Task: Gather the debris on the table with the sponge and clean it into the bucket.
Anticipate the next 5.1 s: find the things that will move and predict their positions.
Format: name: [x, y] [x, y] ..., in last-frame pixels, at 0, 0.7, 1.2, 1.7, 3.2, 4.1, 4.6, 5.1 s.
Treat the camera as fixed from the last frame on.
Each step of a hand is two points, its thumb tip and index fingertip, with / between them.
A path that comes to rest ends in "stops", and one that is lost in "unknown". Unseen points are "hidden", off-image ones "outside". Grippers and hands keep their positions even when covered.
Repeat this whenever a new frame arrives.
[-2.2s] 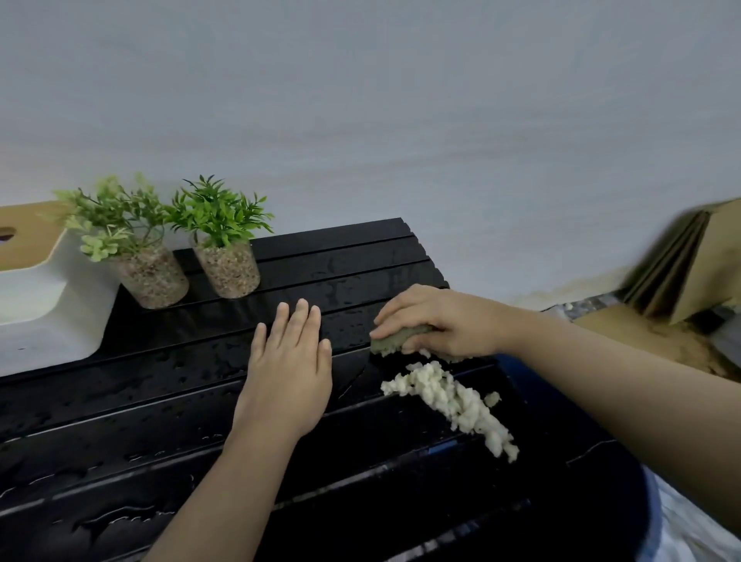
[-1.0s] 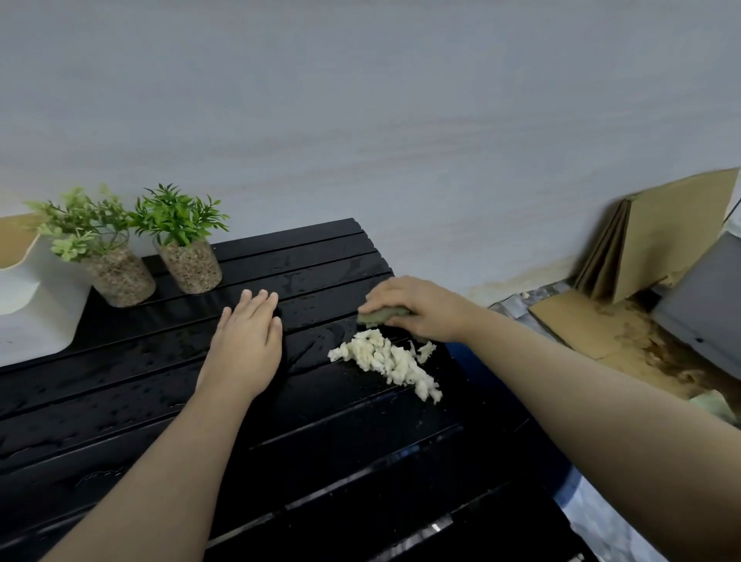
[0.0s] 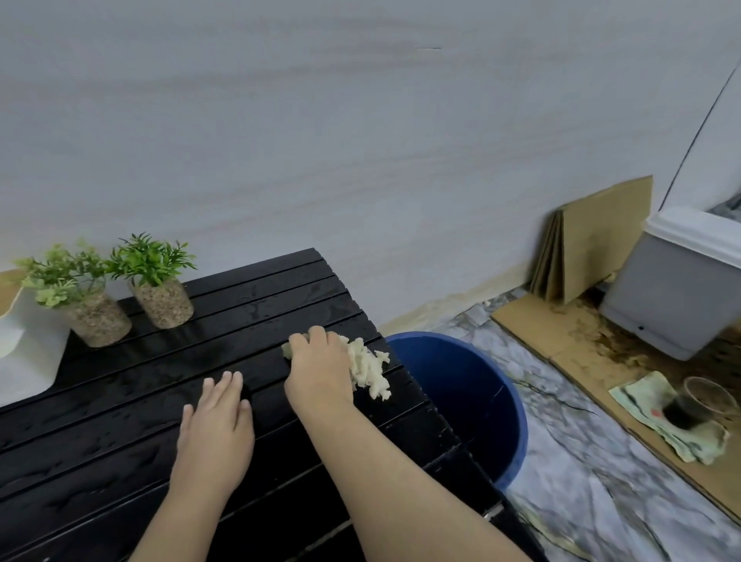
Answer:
gray-green sponge: [293, 349] [308, 382] [389, 315] [380, 321] [403, 402] [438, 480] outside outside
pile of white debris: [366, 365] [379, 364] [362, 335] hidden hidden hidden hidden hidden
left hand: [241, 394]/[235, 365] [254, 390]/[247, 365] [308, 384]/[292, 352] [306, 385]/[290, 352] [290, 460]/[275, 414] outside outside outside
right hand: [304, 362]/[298, 343] [315, 402]/[300, 383] [398, 321]/[387, 301] [390, 322]/[383, 312] [397, 399]/[387, 365] [436, 498]/[429, 454] outside outside

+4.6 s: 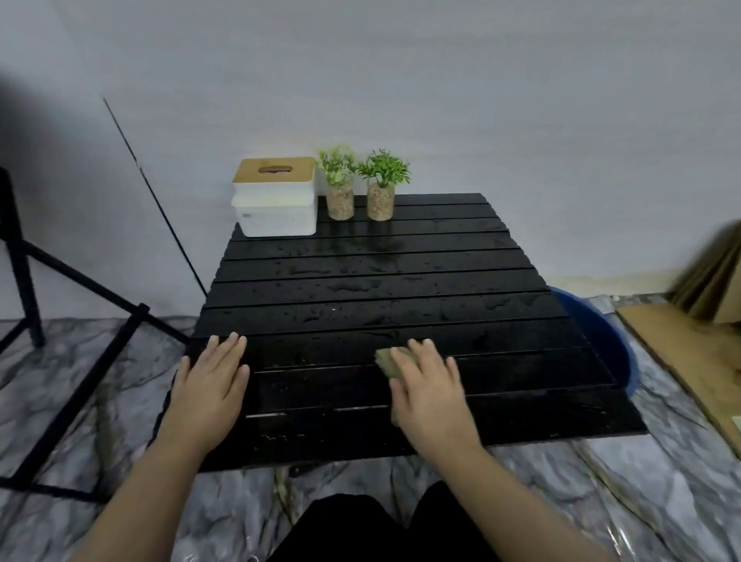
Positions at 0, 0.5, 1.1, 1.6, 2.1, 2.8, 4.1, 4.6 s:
gray-green sponge: [391, 363] [276, 387] [235, 386] [193, 372] [309, 392] [400, 302] [427, 282] [277, 284]
left hand: [243, 361]/[240, 332] [231, 377]/[233, 344] [224, 325]/[228, 299] [226, 309]/[241, 287] [230, 314]/[236, 291] [291, 337]/[293, 306] [270, 321]/[261, 294] [231, 354]/[236, 319]
right hand: [400, 375]/[399, 346] [274, 414]/[261, 382] [243, 405]/[233, 374] [202, 381]/[193, 362] [319, 407]/[300, 390] [403, 301]/[400, 287] [431, 279]/[433, 262] [280, 278]/[272, 261]

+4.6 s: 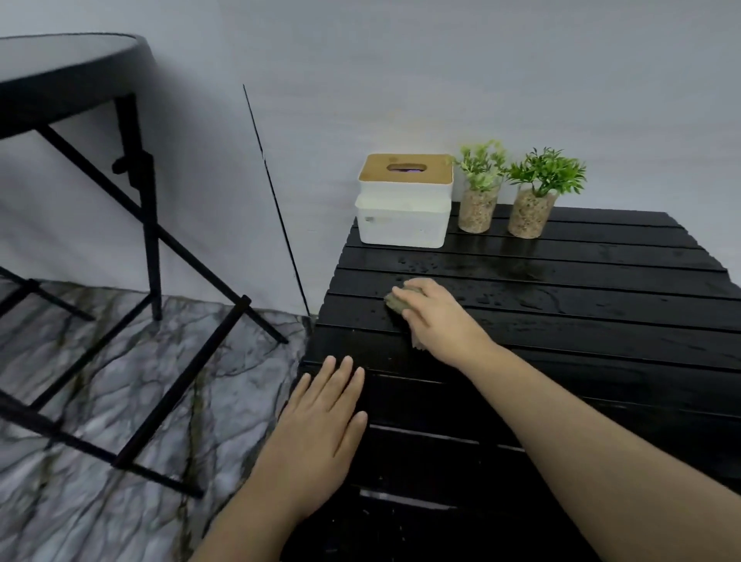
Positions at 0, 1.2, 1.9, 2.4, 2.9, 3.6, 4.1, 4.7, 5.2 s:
gray-green sponge: [399, 307] [489, 278] [607, 232] [592, 210] [700, 275] outside [626, 317] [630, 381] [552, 475]
left hand: [359, 410]/[358, 352] [445, 293]/[441, 265] [560, 255]/[551, 232] [562, 257]/[556, 235] [586, 270]/[579, 242] [458, 356]/[446, 318] [419, 356]/[410, 318] [378, 439]/[366, 379] [379, 521]/[370, 425]
right hand: [406, 301]/[396, 277] [496, 293]/[480, 271] [610, 236]/[598, 216] [600, 218]/[584, 204] [688, 292]/[671, 273] [735, 353]/[740, 337] [624, 322]/[631, 305] [619, 392]/[636, 372] [565, 493]/[539, 444]

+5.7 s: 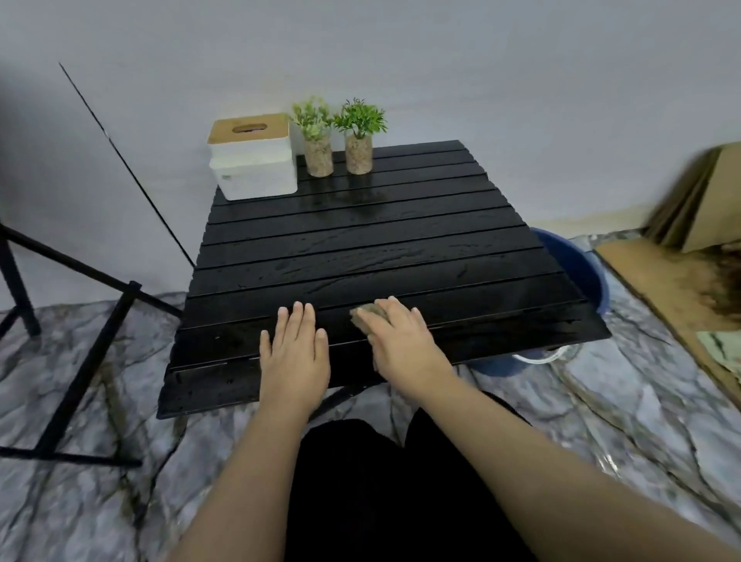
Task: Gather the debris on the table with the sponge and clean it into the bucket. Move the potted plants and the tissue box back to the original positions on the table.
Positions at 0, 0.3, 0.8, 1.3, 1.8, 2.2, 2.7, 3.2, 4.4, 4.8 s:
gray-green sponge: [367, 317] [544, 280] [558, 263] [515, 217] [475, 186] [493, 197] [528, 276] [545, 265] stops
pale green potted plant: [316, 140] [316, 140] [316, 140] [316, 140] [316, 140] [316, 140] [316, 140] [316, 140] [403, 123] [416, 122]
dark green spiky potted plant: [359, 138] [359, 138] [359, 138] [359, 138] [359, 138] [359, 138] [359, 138] [359, 138] [445, 123] [456, 124]
left hand: [316, 327]/[305, 299] [410, 303]/[396, 276] [416, 276]/[404, 249] [409, 238]/[399, 217] [396, 203]/[385, 187] [406, 212]/[396, 195] [508, 285]/[488, 258] [398, 197]/[386, 182] [417, 137]/[394, 128] [413, 142]/[388, 129]
right hand: [378, 333]/[365, 306] [544, 289]/[544, 272] [564, 267]/[561, 263] [521, 219]/[518, 218] [478, 192]/[475, 194] [500, 203]/[494, 196] [531, 294]/[517, 268] [458, 193]/[451, 180] [430, 125]/[444, 117] [452, 144]/[465, 141]

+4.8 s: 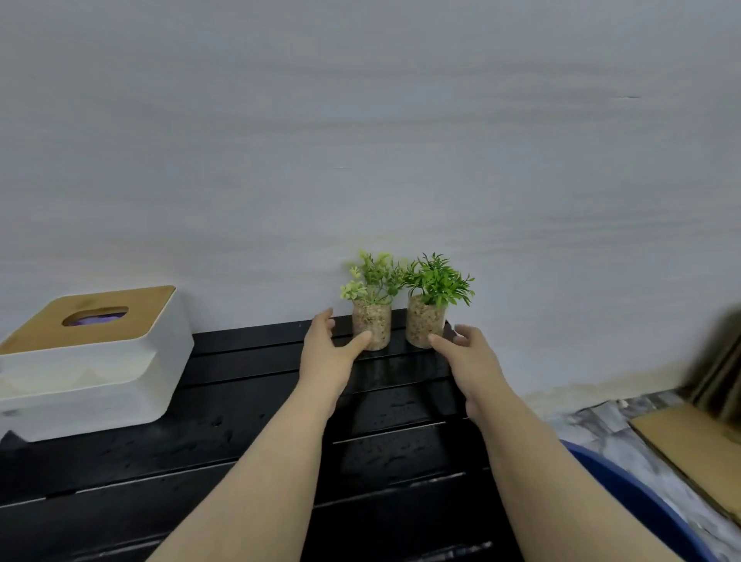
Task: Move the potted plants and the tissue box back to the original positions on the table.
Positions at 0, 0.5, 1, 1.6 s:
white tissue box with wooden lid: [90, 362] [90, 362] [172, 349] [431, 372]
left hand: [369, 330]/[332, 306] outside [73, 353]/[97, 331] [392, 373]/[386, 345]
right hand: [429, 333]/[449, 322] [141, 328]/[159, 309] [189, 327]/[200, 321] [523, 326]/[478, 340]

